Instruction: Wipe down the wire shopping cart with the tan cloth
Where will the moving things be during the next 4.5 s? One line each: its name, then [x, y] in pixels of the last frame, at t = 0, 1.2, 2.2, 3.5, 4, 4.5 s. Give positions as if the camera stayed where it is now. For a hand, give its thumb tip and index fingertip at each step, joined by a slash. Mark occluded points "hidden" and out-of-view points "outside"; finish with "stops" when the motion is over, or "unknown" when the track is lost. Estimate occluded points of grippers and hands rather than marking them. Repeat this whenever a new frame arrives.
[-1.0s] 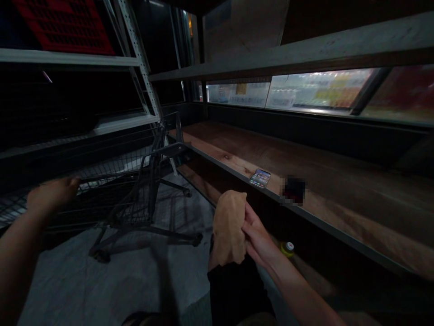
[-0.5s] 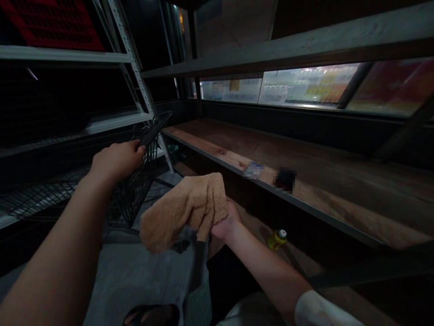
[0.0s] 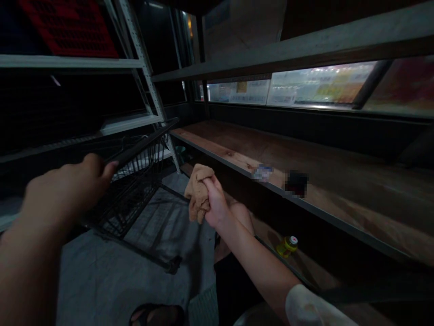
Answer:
tan cloth: [199, 191] [137, 156] [87, 193] [76, 204] [143, 157] [130, 164]
black wire shopping cart: hidden [54, 204] [32, 216] [31, 219] [44, 216] [48, 229]
right hand: [203, 175]/[200, 172] [133, 152]/[125, 150] [85, 186]/[63, 182] [68, 196]/[58, 195] [134, 145]/[135, 147] [116, 152]/[118, 155]

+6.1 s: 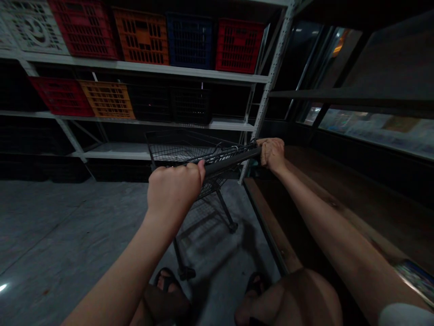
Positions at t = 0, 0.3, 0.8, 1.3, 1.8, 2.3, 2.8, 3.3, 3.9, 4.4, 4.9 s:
tan cloth: [264, 149] [241, 159] [248, 169] [266, 168] [269, 163] [304, 174] [278, 169] [258, 170] [261, 170] [222, 183] [246, 177]
black wire shopping cart: [200, 172] [193, 173] [198, 182] [204, 180] [207, 179] [202, 177] [185, 177] [178, 181] [182, 180] [191, 180] [188, 182]
left hand: [203, 164]/[190, 181] [215, 166]/[203, 180] [209, 158]/[207, 173] [234, 164]/[235, 170] [223, 166]/[217, 169] [242, 168]/[233, 170] [239, 171]/[229, 175] [221, 174]/[216, 176] [172, 177]/[159, 187] [190, 175]/[177, 181] [188, 178]/[175, 184]
right hand: [260, 144]/[254, 148] [221, 163]/[216, 170] [239, 155]/[242, 166] [238, 165]/[240, 170] [266, 162]/[271, 169] [267, 157]/[265, 160] [278, 156]/[275, 155] [247, 175]/[240, 171] [260, 162]/[259, 167] [227, 172]/[224, 172] [245, 170]/[244, 171]

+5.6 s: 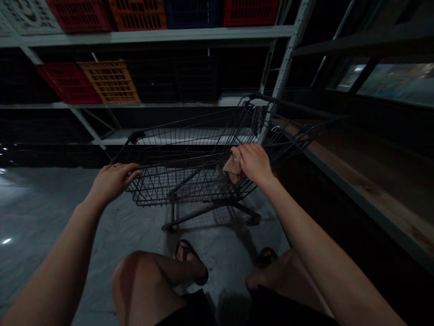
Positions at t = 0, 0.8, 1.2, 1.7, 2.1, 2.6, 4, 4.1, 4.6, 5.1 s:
tan cloth: [233, 164] [194, 168] [216, 163] [160, 184] [214, 169] [168, 170] [181, 180] [182, 179] [172, 184] [178, 155]
black wire shopping cart: [203, 161] [204, 155] [211, 148] [211, 154] [208, 157] [208, 158] [208, 161] [207, 160] [210, 161] [213, 162]
left hand: [143, 170]/[144, 168] [166, 170]/[167, 157] [213, 159]/[213, 145] [157, 177]/[153, 166] [206, 162]/[203, 155] [170, 171]/[169, 166] [178, 178]/[184, 165] [178, 169]/[177, 150] [166, 164]/[167, 165] [162, 151]/[168, 137]
right hand: [236, 154]/[234, 156] [194, 168]/[190, 154] [229, 140]/[232, 147] [227, 144]/[231, 151] [226, 150]/[229, 155] [224, 151]/[226, 157] [225, 151]/[227, 155] [224, 151]/[226, 155] stops

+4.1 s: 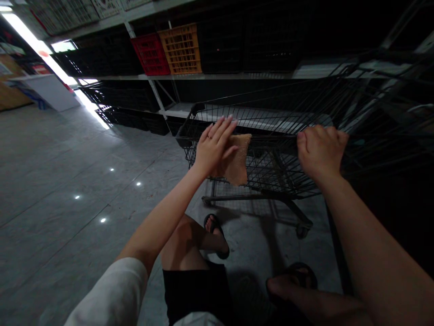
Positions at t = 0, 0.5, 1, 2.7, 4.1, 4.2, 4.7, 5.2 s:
tan cloth: [235, 159] [222, 161] [242, 131] [188, 148] [195, 171] [192, 166] [193, 154] [198, 156]
black wire shopping cart: [268, 145] [272, 147] [276, 149] [266, 148] [261, 149] stops
left hand: [233, 148]/[237, 126] [222, 139]/[221, 141] [226, 123]/[236, 107] [185, 159]/[187, 146] [191, 174]/[195, 167] [185, 165]/[186, 153] [199, 157]/[195, 148] [202, 162]/[203, 158]
right hand: [299, 137]/[298, 144] [299, 139]/[295, 145] [300, 139]/[295, 147] [295, 141]/[296, 145] [291, 140]/[293, 139] [290, 141]/[291, 140] [289, 142]/[291, 141] [285, 140]/[290, 141]

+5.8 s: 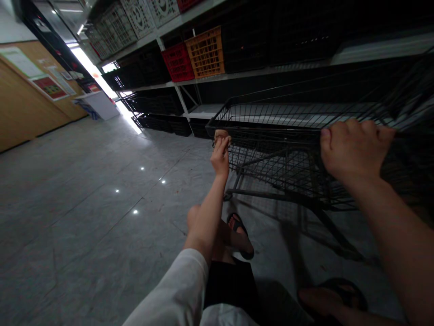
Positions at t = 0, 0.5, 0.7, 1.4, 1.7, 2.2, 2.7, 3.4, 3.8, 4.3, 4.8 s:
tan cloth: [221, 138] [220, 149] [230, 133] [235, 162] [239, 138] [241, 164] [237, 164] [242, 176] [250, 147] [253, 173] [252, 185]
left hand: [226, 149]/[229, 139] [220, 156]/[221, 144] [230, 143]/[231, 128] [233, 171]/[236, 166] [235, 147]/[233, 136] [239, 166]/[243, 164] [235, 168]/[239, 165] [240, 185]/[246, 184] [241, 156]/[249, 151] [250, 179]/[256, 179] [248, 189]/[256, 187]
right hand: [327, 133]/[330, 135] [329, 134]/[334, 135] [328, 133]/[335, 136] [326, 134]/[336, 134] [322, 138]/[335, 135] [317, 140]/[331, 134] stops

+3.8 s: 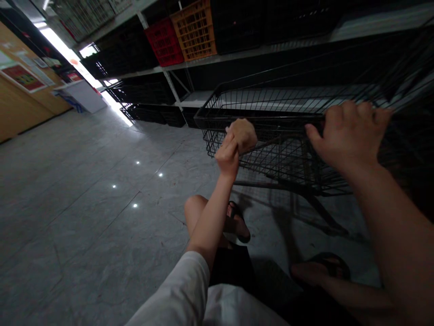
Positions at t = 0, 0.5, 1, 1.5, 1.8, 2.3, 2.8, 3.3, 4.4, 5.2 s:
tan cloth: [243, 135] [247, 162] [246, 174] [302, 167] [270, 140] [290, 146] outside [300, 135] [275, 164] [262, 166]
black wire shopping cart: [285, 129] [292, 131] [287, 128] [312, 125] [307, 126] [307, 125] [316, 123] [311, 122] [305, 125] [298, 127]
left hand: [234, 146]/[242, 140] [244, 168]/[250, 168] [243, 178]/[250, 176] [278, 162]/[281, 148] [235, 118]/[230, 125] [234, 128]/[226, 137] [241, 133]/[232, 140] [253, 128]/[240, 135] [257, 127]/[242, 136] [257, 126]/[241, 135]
right hand: [310, 125]/[323, 118] [311, 128]/[326, 121] [308, 126]/[322, 118] [297, 158]/[303, 151] [271, 150]/[271, 123] [297, 150]/[289, 141] outside [294, 151]/[288, 131] [275, 172]/[266, 169] [263, 173]/[255, 167]

